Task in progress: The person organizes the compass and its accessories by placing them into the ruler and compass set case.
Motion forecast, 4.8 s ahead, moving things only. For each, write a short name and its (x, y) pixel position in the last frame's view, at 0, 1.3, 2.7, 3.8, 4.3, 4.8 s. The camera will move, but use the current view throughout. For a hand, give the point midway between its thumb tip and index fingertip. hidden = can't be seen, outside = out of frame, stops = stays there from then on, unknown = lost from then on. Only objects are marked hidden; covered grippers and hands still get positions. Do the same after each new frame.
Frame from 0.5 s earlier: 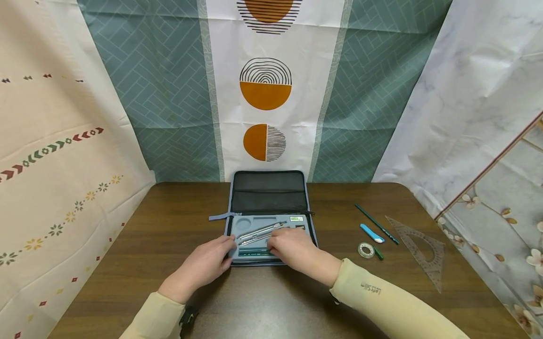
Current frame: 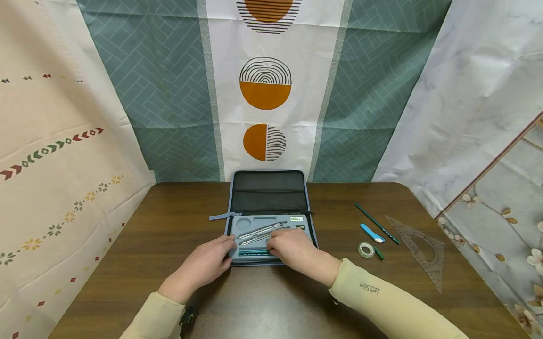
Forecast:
dark green pencil: (377, 224) (377, 224) (377, 224) (364, 212) (367, 214) (369, 216)
right hand: (268, 253) (268, 253) (323, 220) (362, 215) (369, 222) (371, 224)

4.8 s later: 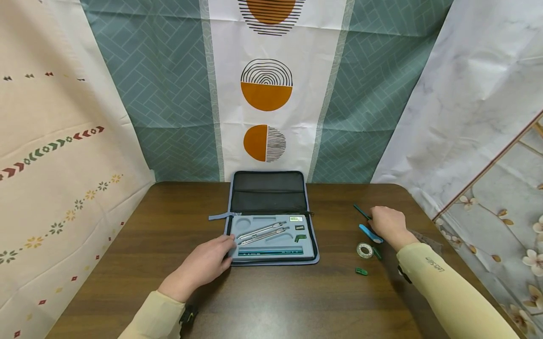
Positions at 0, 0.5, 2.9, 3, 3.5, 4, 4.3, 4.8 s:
dark green pencil: (367, 217) (370, 217) (302, 225) (299, 227) (281, 236) (270, 245) (268, 247) (267, 248)
right hand: (370, 225) (372, 223) (301, 227) (298, 228) (280, 239) (267, 247) (264, 248) (263, 249)

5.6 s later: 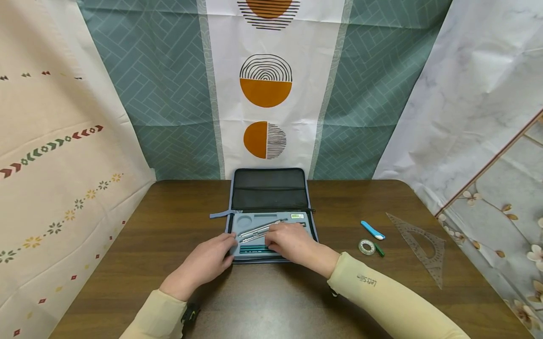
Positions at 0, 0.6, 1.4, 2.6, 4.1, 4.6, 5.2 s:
blue utility knife: (372, 230) (372, 230) (372, 230) (372, 230) (367, 228) (365, 226) (341, 222)
right hand: (266, 247) (277, 240) (333, 229) (362, 231) (369, 234) (369, 231) (341, 223)

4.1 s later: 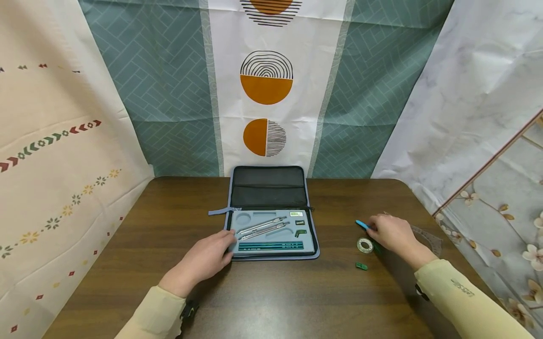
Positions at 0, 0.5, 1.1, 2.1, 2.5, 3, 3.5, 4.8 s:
blue utility knife: (366, 227) (364, 224) (340, 220) (288, 229) (279, 233) stops
right hand: (367, 232) (367, 230) (339, 221) (286, 229) (278, 231) (277, 232) (277, 232) (308, 229)

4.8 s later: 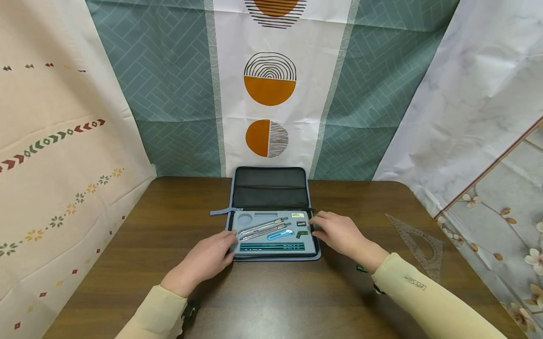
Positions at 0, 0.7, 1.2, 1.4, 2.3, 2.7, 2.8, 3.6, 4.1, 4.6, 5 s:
small roll of clear tape: (366, 248) (366, 248) (366, 248) (366, 248) (366, 248) (366, 247) (366, 247) (327, 234) (297, 228) (274, 224) (259, 220)
right hand: (309, 230) (340, 232) (349, 239) (350, 244) (358, 251) (359, 252) (358, 252) (322, 238) (292, 231) (267, 227) (251, 223)

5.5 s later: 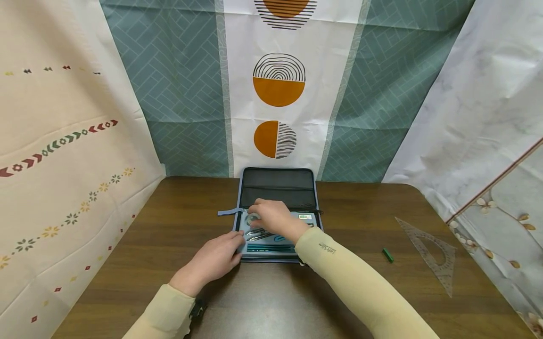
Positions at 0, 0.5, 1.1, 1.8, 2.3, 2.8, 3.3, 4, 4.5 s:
right hand: (246, 220) (243, 221) (245, 223) (278, 227) (326, 232) (356, 238) (380, 247) (388, 257) (389, 256)

